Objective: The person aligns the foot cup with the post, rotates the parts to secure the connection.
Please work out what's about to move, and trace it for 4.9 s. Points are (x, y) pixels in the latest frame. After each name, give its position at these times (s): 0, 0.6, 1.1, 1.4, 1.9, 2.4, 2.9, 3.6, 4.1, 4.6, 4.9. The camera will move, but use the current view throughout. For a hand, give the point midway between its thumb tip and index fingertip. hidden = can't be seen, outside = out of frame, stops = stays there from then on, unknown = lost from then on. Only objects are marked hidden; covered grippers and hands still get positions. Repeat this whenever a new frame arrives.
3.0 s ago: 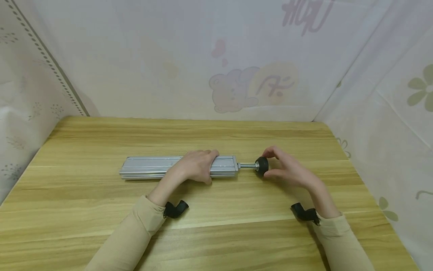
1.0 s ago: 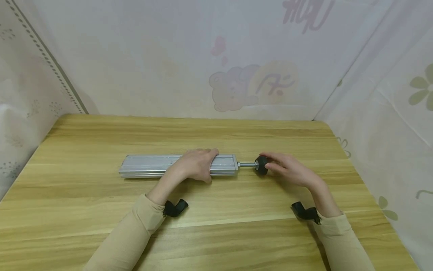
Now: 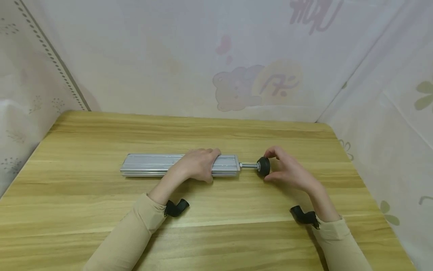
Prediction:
right hand: (261, 168) (260, 161) (260, 169) (260, 169) (261, 163) (261, 166) (261, 168) (261, 160) (261, 168) (260, 165) (261, 160)

